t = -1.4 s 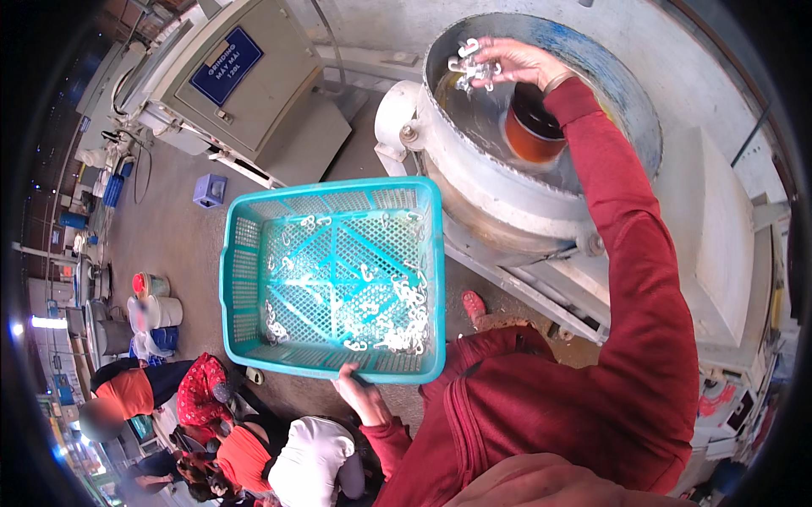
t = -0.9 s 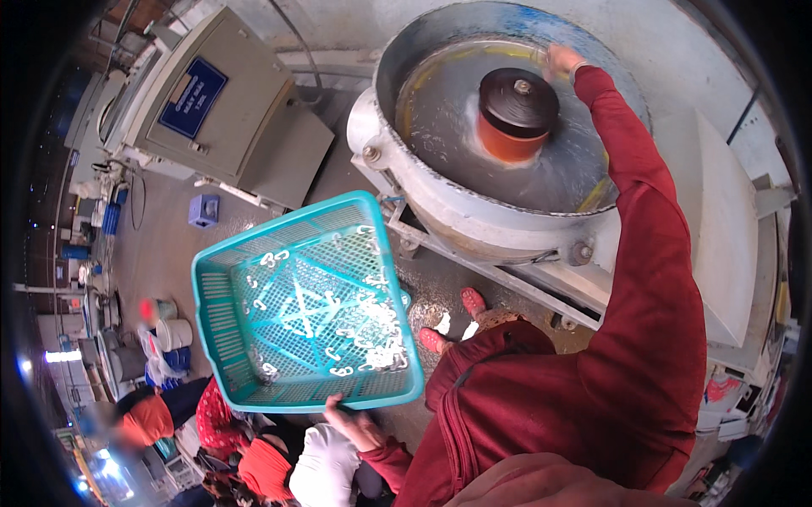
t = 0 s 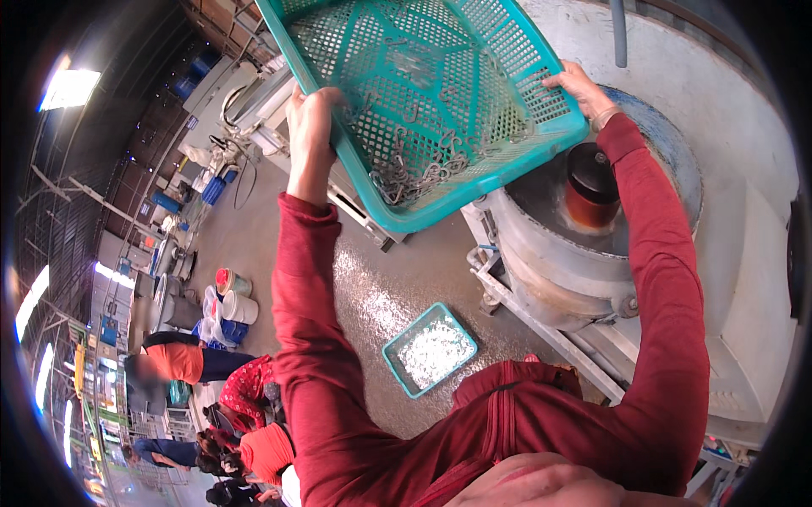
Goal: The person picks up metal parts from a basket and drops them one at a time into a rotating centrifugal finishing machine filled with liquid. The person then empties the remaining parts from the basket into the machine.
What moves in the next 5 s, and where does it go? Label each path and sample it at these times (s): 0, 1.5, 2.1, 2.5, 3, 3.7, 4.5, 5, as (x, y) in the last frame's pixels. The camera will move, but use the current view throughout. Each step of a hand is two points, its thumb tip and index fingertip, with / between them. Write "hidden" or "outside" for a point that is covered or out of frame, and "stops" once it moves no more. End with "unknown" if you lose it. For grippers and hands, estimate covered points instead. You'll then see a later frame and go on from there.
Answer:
teal plastic basket: (419, 95) (471, 74) (456, 62) (418, 68) (434, 76) (445, 68) (480, 86) (349, 145)
pile of metal hooks: (416, 167) (555, 123) hidden hidden hidden hidden hidden hidden
left hand: (337, 96)/(334, 84) (548, 66)/outside (521, 55)/outside (426, 62)/(385, 5) (403, 79)/(360, 31) (408, 84)/(355, 28) (433, 73)/(388, 10) (294, 235)/(268, 215)
right hand: (547, 84)/(538, 73) (537, 75)/(537, 69) (526, 74)/(523, 69) (528, 91)/(531, 66) (549, 131)/(536, 123) (465, 136)/(444, 114) (531, 142)/(517, 135) (531, 98)/(530, 115)

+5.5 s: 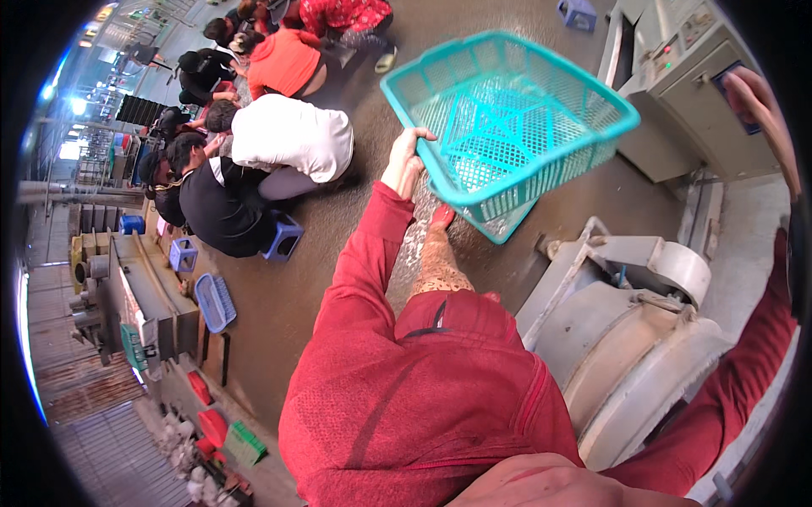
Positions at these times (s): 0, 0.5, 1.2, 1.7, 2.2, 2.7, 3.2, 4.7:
teal plastic basket: (507, 124) (470, 122) (470, 97) stops
teal plastic basket: (500, 222) (500, 222) (482, 201) (485, 208) (450, 198) (410, 232) (373, 301) (467, 158)
left hand: (429, 135)/(431, 132) (457, 122)/(456, 128) (447, 176)/(435, 174) (442, 190)/(443, 187) (392, 177)/(394, 179) (363, 208)/(363, 210) (359, 247)/(357, 258) (371, 182)/(368, 182)
right hand: (698, 64)/(704, 82) (535, 190)/(537, 196) (488, 294)/(482, 298) (490, 287)/(486, 288) (518, 117)/(532, 103) (491, 110)/(488, 106) (481, 136)/(480, 135) (453, 159)/(463, 151)

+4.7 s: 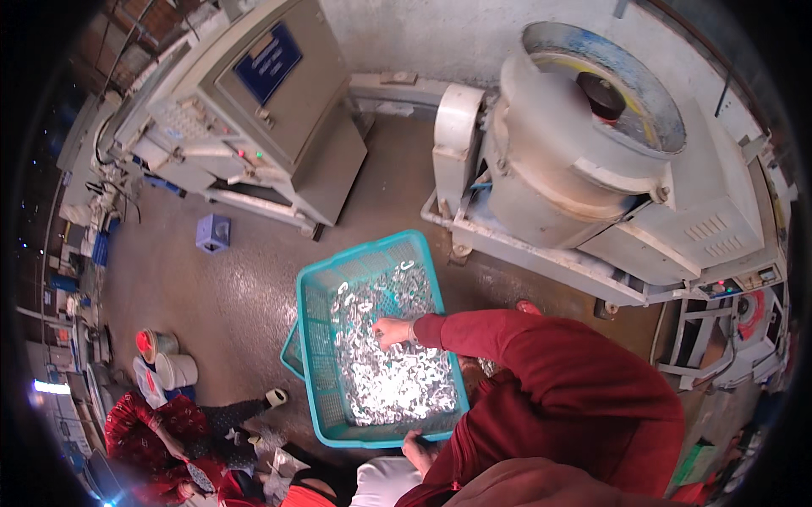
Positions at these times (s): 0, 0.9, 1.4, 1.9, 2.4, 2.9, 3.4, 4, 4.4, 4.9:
teal plastic basket: (378, 342) (500, 306) (514, 313) (522, 308) (530, 318) (551, 313) (558, 293) (573, 274) (561, 284) (556, 293)
handful of metal hooks: (377, 333) (621, 77) (563, 38) (639, 59) hidden hidden hidden hidden hidden hidden
handful of metal hooks: hidden hidden hidden hidden hidden hidden hidden (551, 283) (648, 222) (645, 28)
left hand: (415, 439)/(416, 442) (555, 374)/(543, 370) (575, 388)/(562, 383) (571, 395)/(554, 386) (565, 393)/(562, 394) (588, 402)/(588, 407) (607, 391)/(602, 394) (619, 388)/(617, 390) (611, 391)/(600, 387) (613, 390)/(601, 388)
right hand: (381, 352)/(372, 341) (628, 74)/(605, 73) (569, 31)/(564, 24) (639, 54)/(635, 57) (647, 71)/(647, 65) (511, 312)/(490, 289) (554, 334)/(531, 328) (562, 292)/(539, 290) (659, 227)/(640, 234) (646, 21)/(622, 15)

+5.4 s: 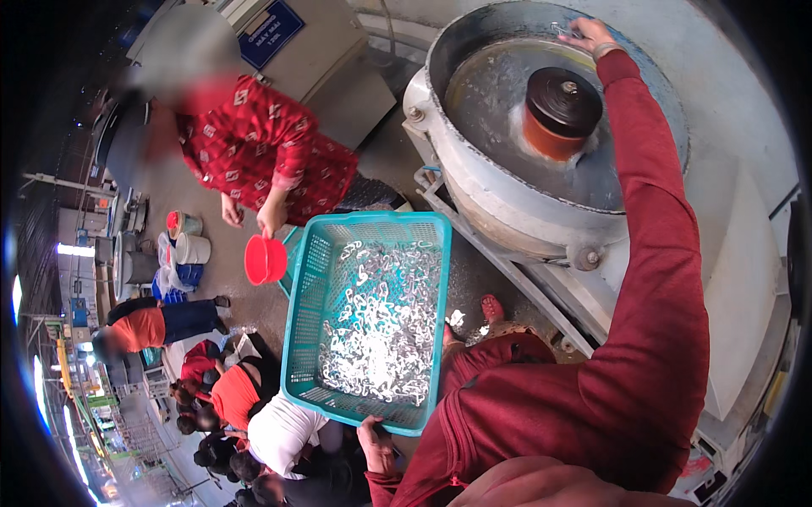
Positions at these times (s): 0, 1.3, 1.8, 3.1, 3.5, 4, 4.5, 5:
teal plastic basket: (368, 319) (377, 321) (378, 325) (358, 301) (360, 292) (358, 305) (356, 326) (357, 344)
handful of metal hooks: hidden hidden (396, 320) (560, 57) (664, 77) hidden hidden hidden
left hand: (377, 420)/(375, 414) (396, 400)/(394, 395) (391, 402)/(388, 399) (377, 404)/(371, 390) (371, 405)/(367, 390) (375, 402)/(370, 391) (387, 403)/(384, 400) (388, 412)/(384, 408)
right hand: (570, 21)/(568, 20) (356, 291)/(361, 256) (399, 331)/(391, 315) (564, 46)/(560, 47) (665, 79)/(669, 84) (647, 161)/(664, 167) (360, 291)/(352, 255) (379, 383)/(355, 372)

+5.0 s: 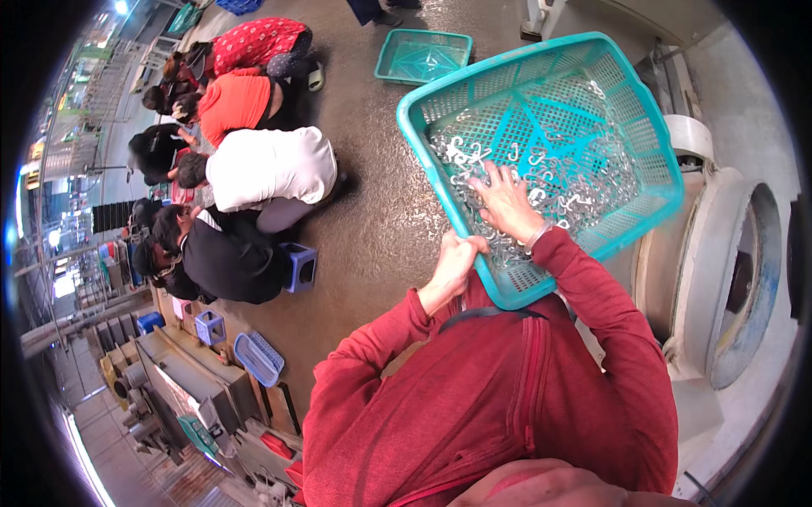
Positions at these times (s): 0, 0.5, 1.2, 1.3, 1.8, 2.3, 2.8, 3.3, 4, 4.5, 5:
teal plastic basket: (539, 165) (553, 152) (555, 142) (557, 141) (563, 142) (555, 141) (546, 158) (527, 168) (549, 147) (562, 137) (550, 139)
handful of metal hooks: hidden (546, 154) (778, 250) (775, 245) (787, 295) hidden hidden hidden hidden hidden hidden
handful of metal hooks: hidden hidden hidden hidden hidden hidden hidden hidden (594, 158) hidden (789, 213)
left hand: (482, 247)/(481, 239) (475, 233)/(473, 232) (459, 226)/(463, 204) (462, 231)/(467, 207) (475, 240)/(475, 222) (463, 233)/(465, 211) (482, 251)/(480, 247) (466, 260)/(461, 262) (446, 236)/(444, 225) (456, 236)/(461, 214) (458, 242)/(458, 223)
right hand: (482, 210)/(473, 179) (555, 163)/(547, 158) (782, 241)/(775, 232) (779, 242)/(773, 235) unknown

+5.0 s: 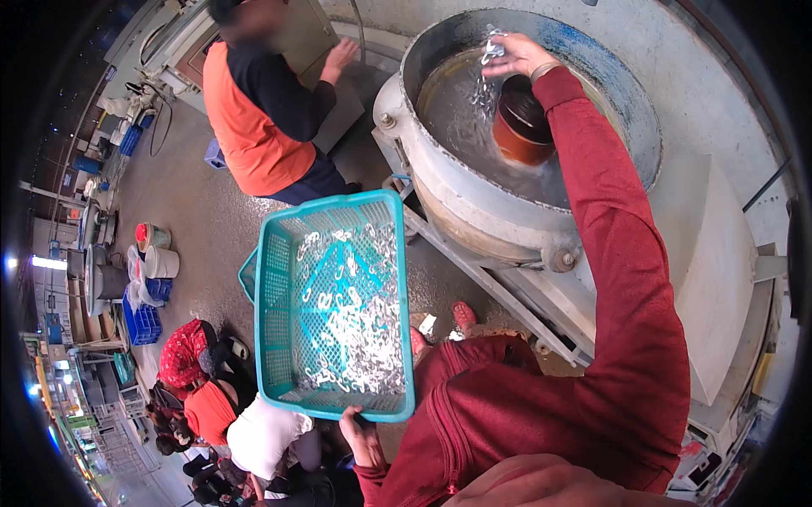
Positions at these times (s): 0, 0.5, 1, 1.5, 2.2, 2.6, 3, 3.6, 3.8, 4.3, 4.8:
teal plastic basket: (336, 307) (337, 304) (337, 302) (344, 322) (338, 340) (333, 313) (339, 297) (334, 292) (332, 296) (339, 289) (341, 304)
handful of metal hooks: (491, 51) (603, 66) (618, 116) hidden hidden hidden hidden hidden hidden hidden hidden
handful of metal hooks: hidden hidden hidden hidden hidden (343, 327) (336, 293) (491, 95) (528, 44) (628, 87) hidden
left hand: (357, 409)/(352, 398) (348, 409)/(348, 396) (348, 412)/(344, 396) (365, 401)/(361, 399) (367, 403)/(367, 404) (353, 396)/(355, 397) (347, 392)/(341, 382) (352, 394)/(347, 383) (351, 398)/(345, 385) (349, 396)/(345, 382) (360, 389)/(354, 383)
right hand: (490, 38)/(487, 40) (601, 58)/(602, 62) (617, 119)/(616, 112) (510, 147)/(490, 122) (381, 362)/(357, 346) (347, 333)/(338, 327) (321, 302)/(315, 292) (491, 70)/(485, 71) (528, 38)/(524, 39) (618, 86)/(623, 91) (560, 115)/(550, 95)

